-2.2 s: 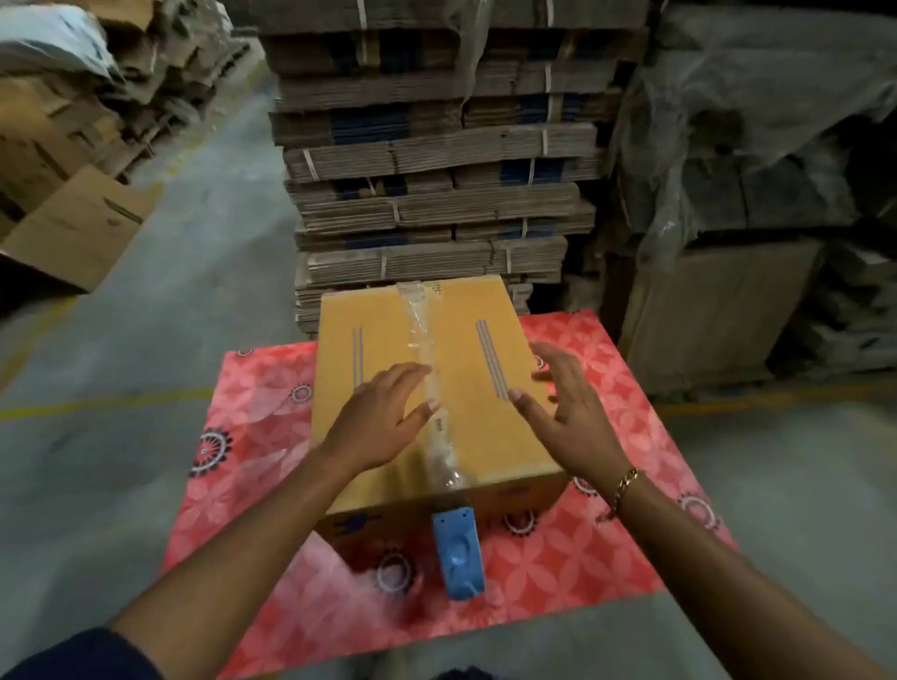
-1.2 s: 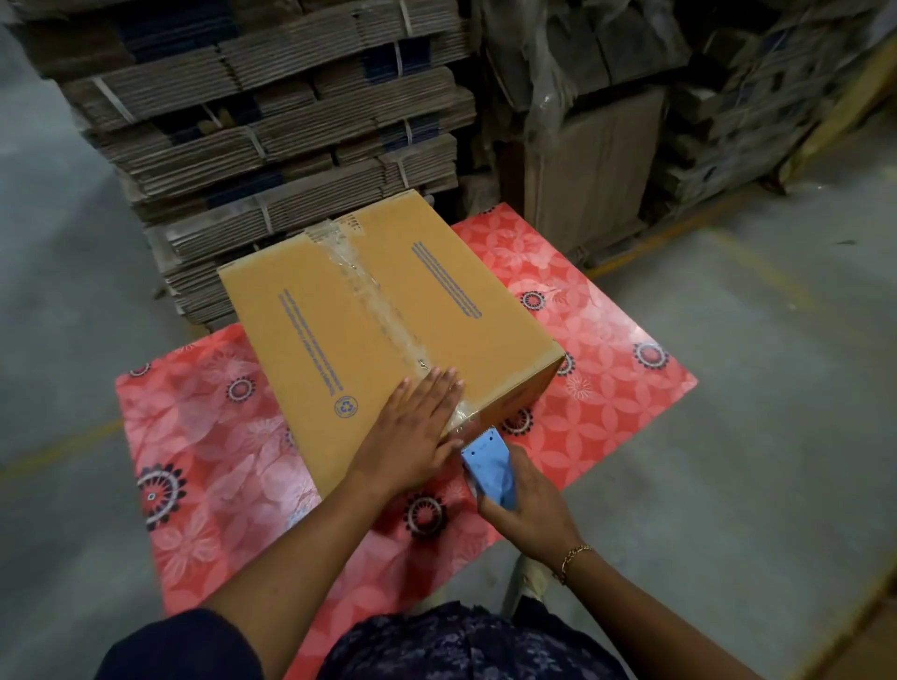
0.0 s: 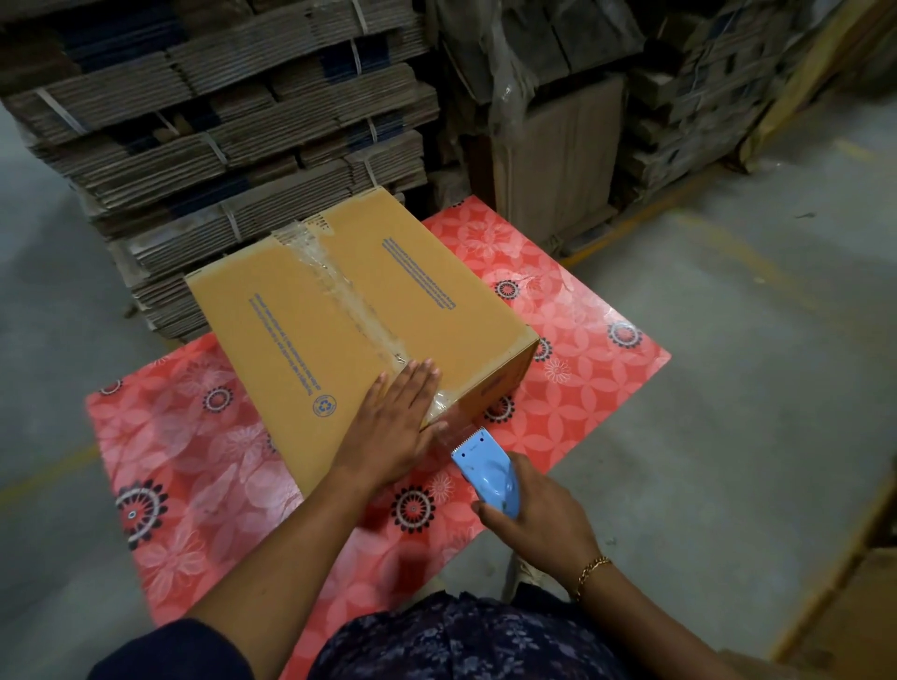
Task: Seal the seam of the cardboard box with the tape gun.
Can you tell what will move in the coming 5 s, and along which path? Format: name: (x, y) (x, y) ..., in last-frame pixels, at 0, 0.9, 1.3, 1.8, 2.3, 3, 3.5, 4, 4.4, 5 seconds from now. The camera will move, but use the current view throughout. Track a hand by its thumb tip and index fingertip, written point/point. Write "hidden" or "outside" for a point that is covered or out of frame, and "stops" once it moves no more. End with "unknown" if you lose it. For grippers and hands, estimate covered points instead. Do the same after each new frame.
blue tape gun with tape roll: (489, 472) (497, 496) (455, 462) (460, 476) (468, 476) stops
left hand: (441, 419)/(431, 370) (439, 419)/(430, 371) (428, 401)/(420, 354) (427, 397)/(420, 352) (427, 400)/(422, 353) (419, 410)/(434, 396) (417, 415)/(422, 406) (406, 427)/(415, 417) (422, 396)/(403, 360) (428, 399)/(399, 360)
right hand: (479, 502)/(501, 465) (496, 527)/(509, 480) (478, 478)/(441, 441) (466, 494)/(465, 461) (448, 398)/(451, 410) (448, 400)/(452, 414) (443, 397)/(446, 408) (469, 412)/(474, 414) (444, 396)/(445, 340) (441, 395)/(423, 344)

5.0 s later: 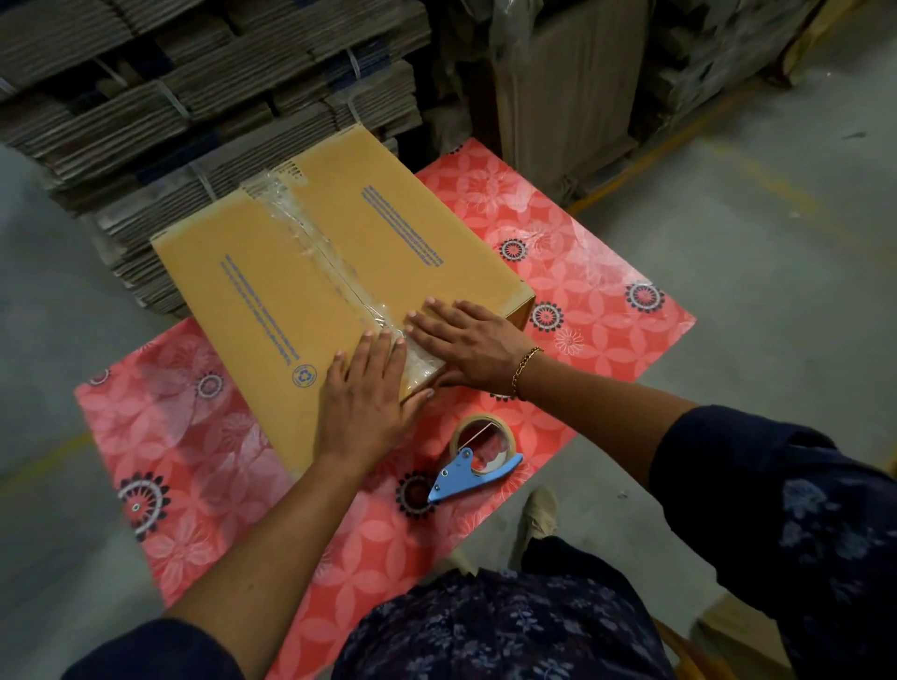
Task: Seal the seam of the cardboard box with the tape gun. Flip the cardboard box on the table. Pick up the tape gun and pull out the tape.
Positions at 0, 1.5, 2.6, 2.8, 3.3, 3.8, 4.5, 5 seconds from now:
brown cardboard box: (336, 287) (336, 287) (351, 292) (348, 290) (246, 337) (241, 346) (237, 357) (237, 357)
blue tape gun with tape roll: (476, 460) (476, 460) (476, 460) (476, 460) (476, 460) (476, 460) (472, 461) (449, 432)
left hand: (425, 389)/(392, 345) (422, 384)/(390, 338) (325, 392)/(242, 416) (301, 392)/(283, 414) (173, 465)/(157, 486) (178, 470)/(122, 483) (398, 441)/(390, 433) (384, 481)/(406, 487)
right hand: (440, 382)/(418, 325) (441, 377)/(417, 333) (472, 281)/(491, 249) (463, 271)/(477, 267) (364, 326)/(386, 310) (385, 320)/(390, 336) (474, 437)/(510, 432) (466, 397)/(464, 387)

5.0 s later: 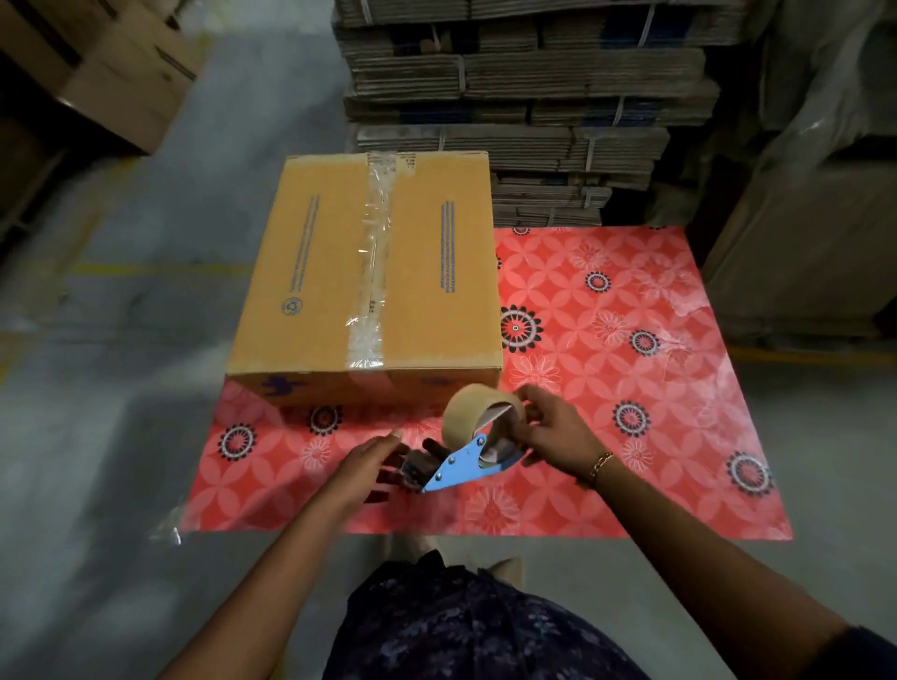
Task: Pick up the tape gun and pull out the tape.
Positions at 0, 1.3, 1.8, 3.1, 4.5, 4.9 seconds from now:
blue tape gun with tape roll: (472, 439) (469, 254) (452, 237) (463, 307) stops
left hand: (399, 434)/(410, 453) (470, 256)/(502, 271) (447, 235)/(486, 247) (437, 299)/(422, 270) (450, 374)/(451, 368) (451, 370)/(453, 366)
right hand: (505, 422)/(510, 414) (497, 357)/(497, 370) (468, 353)/(468, 371) (466, 380)/(463, 392) (498, 373)/(497, 351) (486, 370)/(485, 365)

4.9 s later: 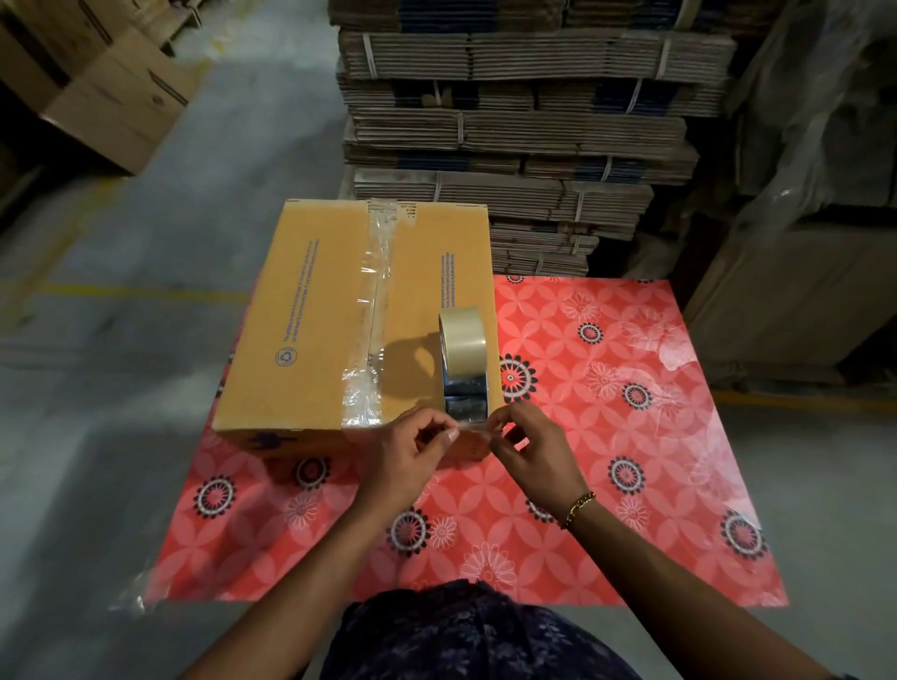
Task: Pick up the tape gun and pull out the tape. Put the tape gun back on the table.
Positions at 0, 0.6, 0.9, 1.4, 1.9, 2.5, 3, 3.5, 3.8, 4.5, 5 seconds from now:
blue tape gun with tape roll: (464, 362) (464, 362) (464, 362) (464, 362) (464, 362) (464, 362) (464, 362) (464, 362) (464, 362) (534, 357) (633, 391)
left hand: (453, 433)/(456, 429) (459, 433)/(456, 429) (454, 427)/(453, 430) (457, 430)/(453, 433) (455, 428)/(429, 430) (463, 419)/(467, 423) (456, 429)/(461, 442) (454, 419)/(446, 460) (432, 434)/(426, 472) (476, 368)/(468, 364) (499, 372)/(476, 337)
right hand: (489, 433)/(489, 429) (491, 437)/(491, 434) (491, 435)/(494, 437) (490, 434)/(490, 435) (472, 426)/(476, 448) (470, 428)/(471, 435) (479, 428)/(479, 446) (476, 419)/(478, 453) (501, 413)/(499, 430) (520, 368)/(534, 359) (632, 388)/(631, 392)

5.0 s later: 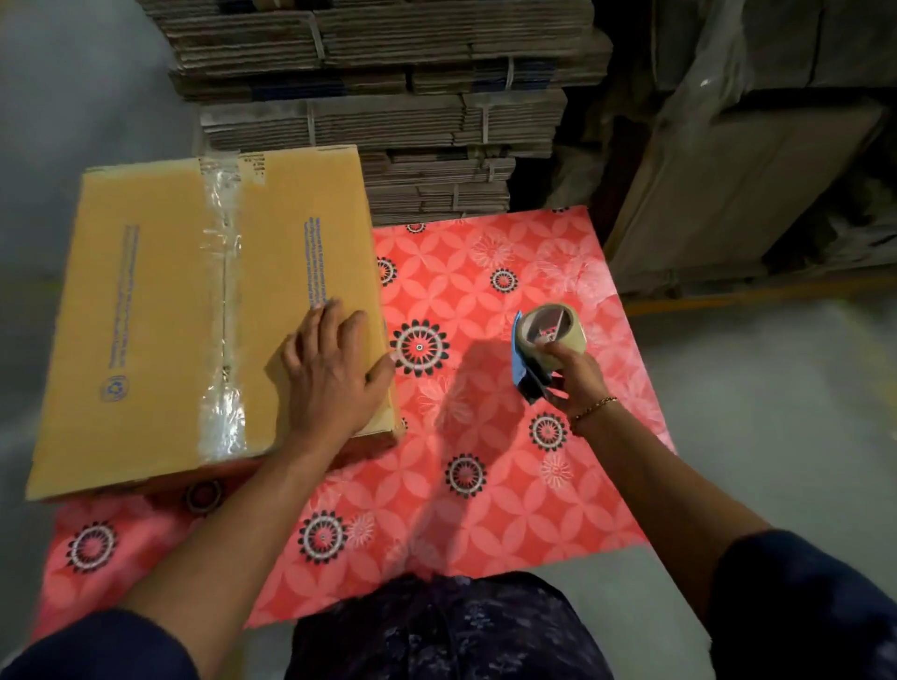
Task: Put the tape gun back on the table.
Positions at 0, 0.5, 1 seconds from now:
right hand: (540, 348)/(544, 347) (539, 342)/(541, 348) (565, 364)/(564, 368)

